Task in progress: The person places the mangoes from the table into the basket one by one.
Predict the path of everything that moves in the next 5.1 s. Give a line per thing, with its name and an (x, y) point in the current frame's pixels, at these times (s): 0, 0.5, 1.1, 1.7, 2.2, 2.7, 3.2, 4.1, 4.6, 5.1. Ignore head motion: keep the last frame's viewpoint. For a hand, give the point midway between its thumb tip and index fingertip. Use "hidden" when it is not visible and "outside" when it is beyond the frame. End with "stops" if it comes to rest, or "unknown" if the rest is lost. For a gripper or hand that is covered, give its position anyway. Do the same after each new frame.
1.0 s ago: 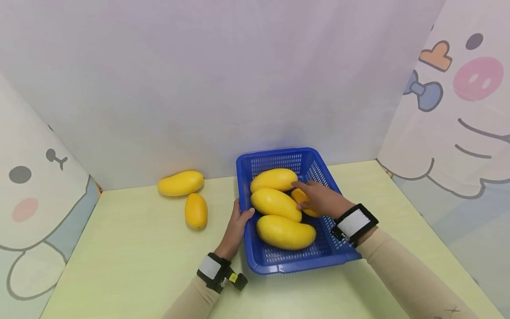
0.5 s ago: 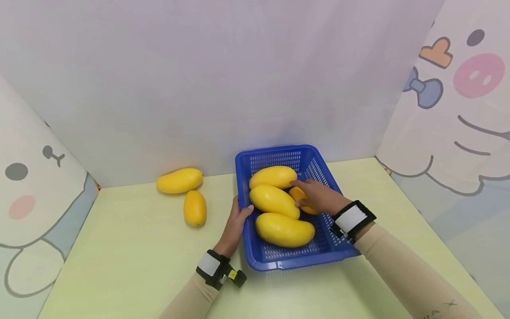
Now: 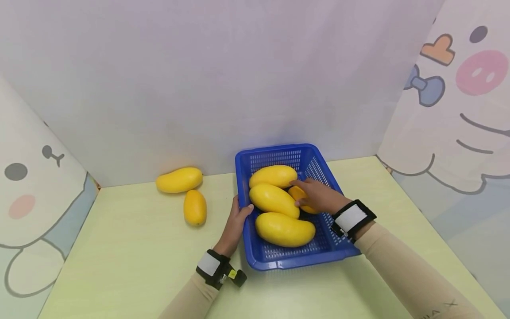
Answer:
right hand: (295, 194) (297, 192) (296, 190) (296, 191) (297, 191) (296, 190) (297, 190) (297, 190) (297, 189) (298, 181)

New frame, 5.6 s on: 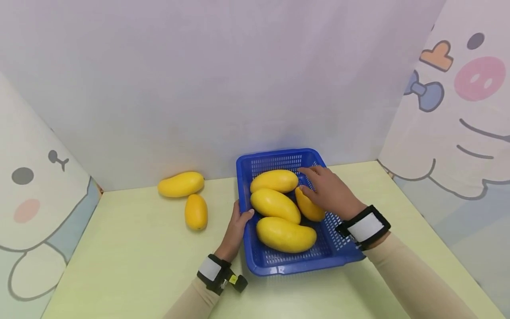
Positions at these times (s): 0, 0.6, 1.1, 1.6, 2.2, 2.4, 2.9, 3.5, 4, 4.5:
right hand: (301, 180) (322, 170) (334, 172) (336, 177) (339, 179) (341, 179) (341, 179) (339, 178) (332, 178) (330, 182)

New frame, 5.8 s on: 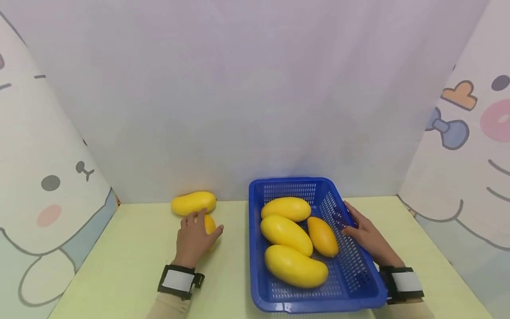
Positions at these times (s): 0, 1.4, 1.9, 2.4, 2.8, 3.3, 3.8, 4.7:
small oval orange-yellow mango: (206, 230) (212, 219) (222, 213) (231, 216) (235, 218) (244, 224) (251, 231) (272, 247)
left hand: (217, 218) (219, 215) (229, 210) (240, 212) (245, 215) (254, 221) (261, 228) (280, 245)

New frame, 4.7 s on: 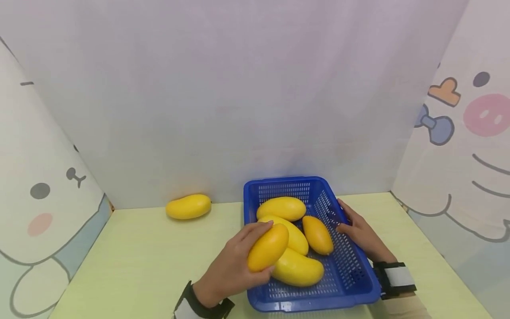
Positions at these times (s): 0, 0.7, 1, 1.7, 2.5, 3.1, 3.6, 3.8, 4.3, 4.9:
small oval orange-yellow mango: (268, 248) (278, 254) (289, 252) (317, 249) (330, 261) (336, 268) (339, 275) (338, 277) stops
left hand: (276, 245) (284, 252) (295, 250) (324, 249) (338, 262) (344, 270) (348, 277) stops

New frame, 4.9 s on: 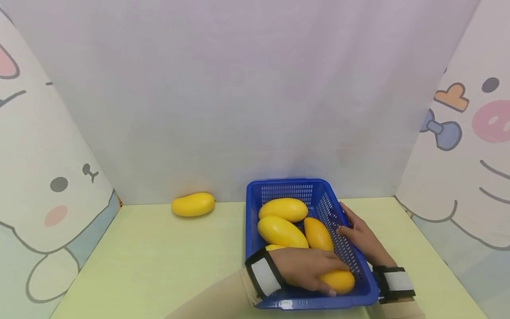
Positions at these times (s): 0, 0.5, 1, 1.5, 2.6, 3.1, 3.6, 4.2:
left hand: (345, 280) (345, 282) (343, 285) (343, 285) (351, 272) (346, 255) (331, 241) (317, 234)

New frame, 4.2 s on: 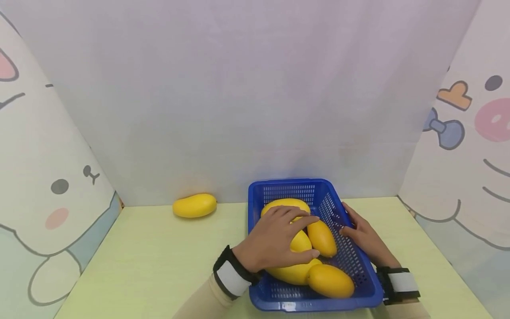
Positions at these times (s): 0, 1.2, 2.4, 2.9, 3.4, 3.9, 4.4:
left hand: (320, 234) (277, 221) (253, 223) (244, 221) (236, 216) (230, 212) (224, 208)

